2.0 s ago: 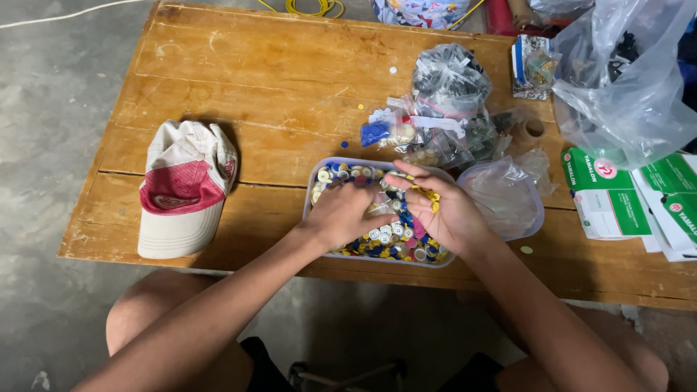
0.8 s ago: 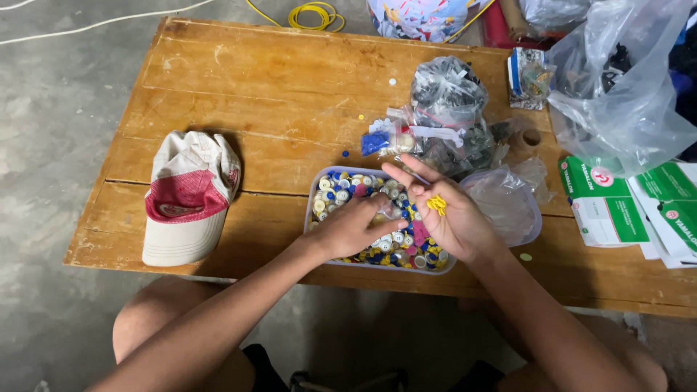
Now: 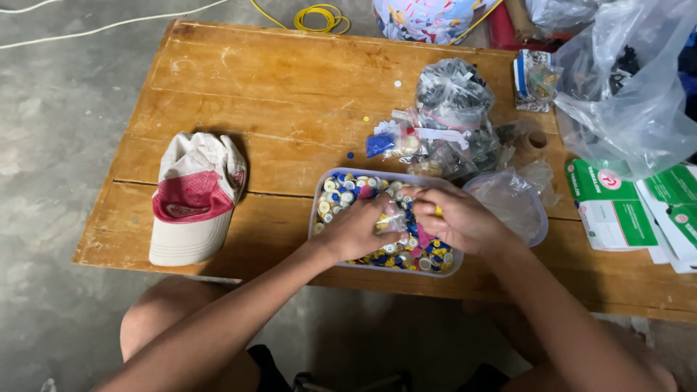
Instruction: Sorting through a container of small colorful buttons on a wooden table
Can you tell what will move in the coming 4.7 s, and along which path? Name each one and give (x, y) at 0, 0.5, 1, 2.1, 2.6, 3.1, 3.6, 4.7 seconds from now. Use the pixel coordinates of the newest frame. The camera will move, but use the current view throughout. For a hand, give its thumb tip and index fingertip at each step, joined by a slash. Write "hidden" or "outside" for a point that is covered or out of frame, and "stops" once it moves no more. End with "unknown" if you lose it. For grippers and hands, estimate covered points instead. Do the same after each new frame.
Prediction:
handful of yellow buttons: (438, 210) (429, 208) (420, 206) (405, 206) (404, 208) (411, 210) (406, 213) (397, 217)
right hand: (418, 194)/(400, 193) (411, 189)/(419, 210) (423, 213)/(402, 188) (407, 211)/(393, 196) (406, 209)/(397, 198) (406, 219)/(397, 208) (421, 216)/(400, 206) (408, 216)/(394, 200)

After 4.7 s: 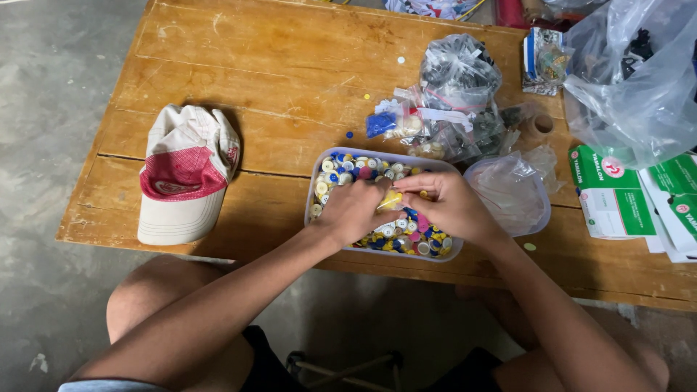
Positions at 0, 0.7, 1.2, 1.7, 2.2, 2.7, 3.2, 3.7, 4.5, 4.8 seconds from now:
small clear zip bag: (390, 201) (390, 202) (391, 202) (390, 202) (390, 202) (389, 203) (393, 206) (395, 204) (404, 205) (405, 203)
handful of yellow buttons: (396, 198) (418, 198) (412, 201) (413, 200) (410, 200) (406, 198) (396, 201) (399, 196) (406, 199) (407, 199)
left hand: (398, 215)/(384, 195) (396, 217)/(384, 197) (397, 215)/(386, 195) (396, 219)/(386, 196) (399, 220)/(386, 198) (399, 217)/(388, 198) (400, 223)/(390, 200) (407, 221)/(394, 205) (422, 218)/(411, 214) (424, 209)/(410, 208)
right hand: (408, 198)/(394, 181) (429, 189)/(402, 173) (423, 201)/(402, 176) (422, 203)/(401, 178) (416, 203)/(401, 179) (410, 196)/(398, 180) (401, 202)/(404, 178) (405, 181)/(403, 176) (427, 157)/(413, 170) (442, 154)/(419, 169)

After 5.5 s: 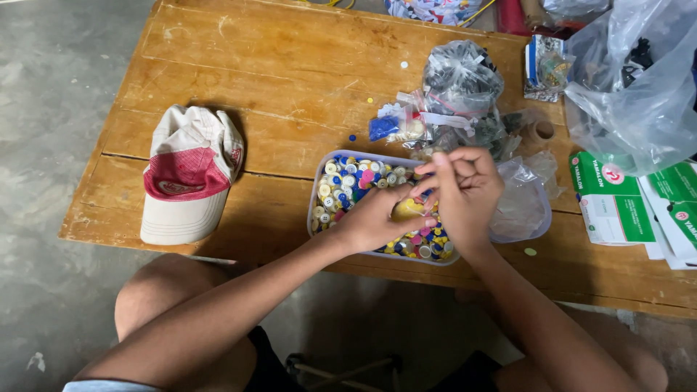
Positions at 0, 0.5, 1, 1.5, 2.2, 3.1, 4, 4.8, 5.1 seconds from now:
small clear zip bag: (408, 208) (410, 212) (399, 196) (380, 165) (391, 164) (383, 149) (371, 156) (381, 186) (386, 185)
handful of yellow buttons: (407, 208) (409, 212) (398, 197) (378, 170) (389, 169) (380, 160) (366, 161) hidden hidden
left hand: (436, 217)/(426, 208) (430, 227)/(423, 212) (426, 200)/(417, 193) (404, 165)/(381, 152) (406, 168)/(405, 155) (380, 133)/(398, 147) (392, 164)/(376, 155) (390, 198)/(381, 184) (396, 196)/(390, 187)
right hand: (439, 155)/(447, 155) (447, 187)/(404, 157) (432, 174)/(424, 166) (389, 222)/(407, 190) (388, 226)/(387, 205) (406, 194)/(402, 186) (412, 197)/(413, 185) (397, 212)/(399, 200) (364, 242)/(387, 203)

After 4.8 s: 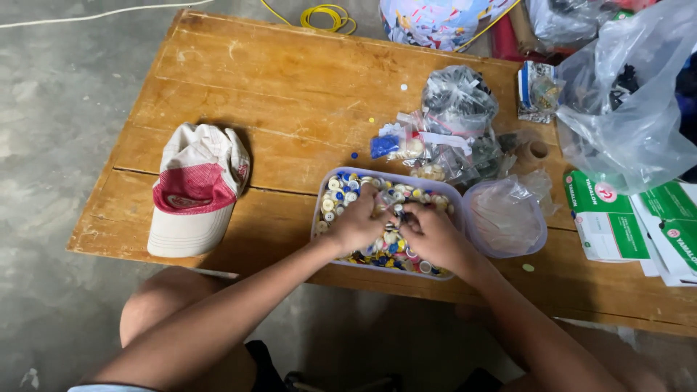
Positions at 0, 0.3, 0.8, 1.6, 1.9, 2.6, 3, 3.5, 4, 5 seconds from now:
small clear zip bag: (383, 203) (388, 201) (383, 194) (386, 194) (379, 200) (360, 161) (360, 160) (368, 186) (373, 185) (375, 190)
handful of yellow buttons: hidden hidden (380, 196) (378, 200) (375, 217) (360, 176) (359, 175) hidden hidden hidden
left hand: (392, 214)/(383, 200) (398, 212)/(391, 203) (399, 207)/(387, 188) (405, 198)/(388, 195) (399, 179)/(388, 179) (371, 149)/(366, 135) (367, 152)/(373, 152) (381, 188)/(379, 186) (385, 185)/(388, 191) (386, 209)/(386, 188)
right hand: (398, 227)/(399, 216) (367, 256)/(388, 219) (382, 238)/(391, 212) (400, 214)/(398, 208) (409, 203)/(402, 201) (382, 239)/(370, 229) (405, 222)/(406, 213) (378, 233)/(375, 209) (387, 209)/(381, 197) (396, 206)/(389, 198)

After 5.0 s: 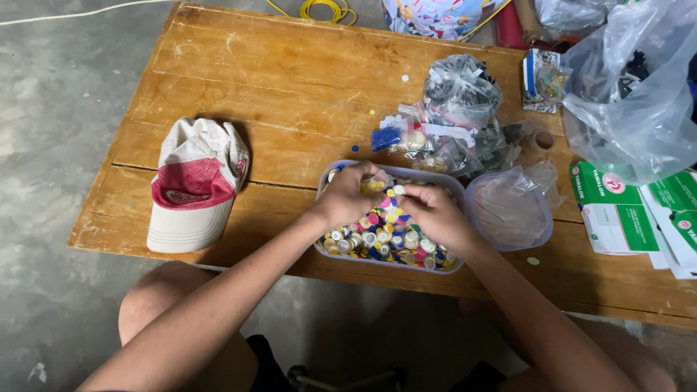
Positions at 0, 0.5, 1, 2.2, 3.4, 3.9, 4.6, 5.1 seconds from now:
small clear zip bag: (375, 183) (372, 186) (376, 196) (377, 200) (377, 189) (376, 187) (373, 181) (376, 186)
few small yellow buttons: hidden hidden hidden hidden (393, 195) (394, 193) (403, 190) (409, 180)
left hand: (386, 203)/(386, 181) (387, 201)/(383, 187) (381, 208)/(379, 195) (373, 213)/(372, 211) (389, 193)/(390, 193) (386, 195)/(389, 192) (393, 187)/(393, 183) (396, 187)/(396, 188)
right hand: (397, 199)/(389, 191) (406, 199)/(395, 192) (395, 221)/(396, 214) (391, 210)/(385, 211) (401, 201)/(397, 191) (396, 200)/(394, 188) (396, 201)/(401, 188) (405, 181)/(413, 174)

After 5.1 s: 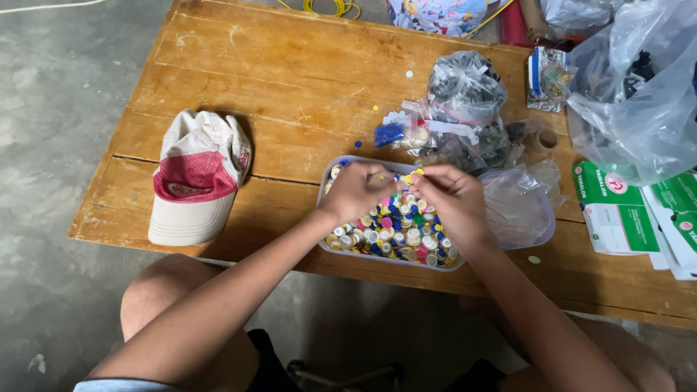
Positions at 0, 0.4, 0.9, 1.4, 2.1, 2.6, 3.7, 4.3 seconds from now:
few small yellow buttons: (413, 175) (388, 193) (387, 188) hidden hidden hidden hidden hidden
left hand: (399, 182)/(399, 184) (404, 211)/(390, 208) (408, 208)/(395, 198) (396, 179)/(391, 178) (368, 184)/(376, 178) (368, 198)/(363, 194) (388, 190)/(387, 189) (397, 180)/(395, 179)
right hand: (409, 177)/(417, 169) (389, 196)/(386, 185) (403, 190)/(391, 185) (402, 204)/(400, 200) (395, 209)/(382, 206) (388, 215)/(385, 213) (395, 198)/(391, 193) (396, 188)/(396, 179)

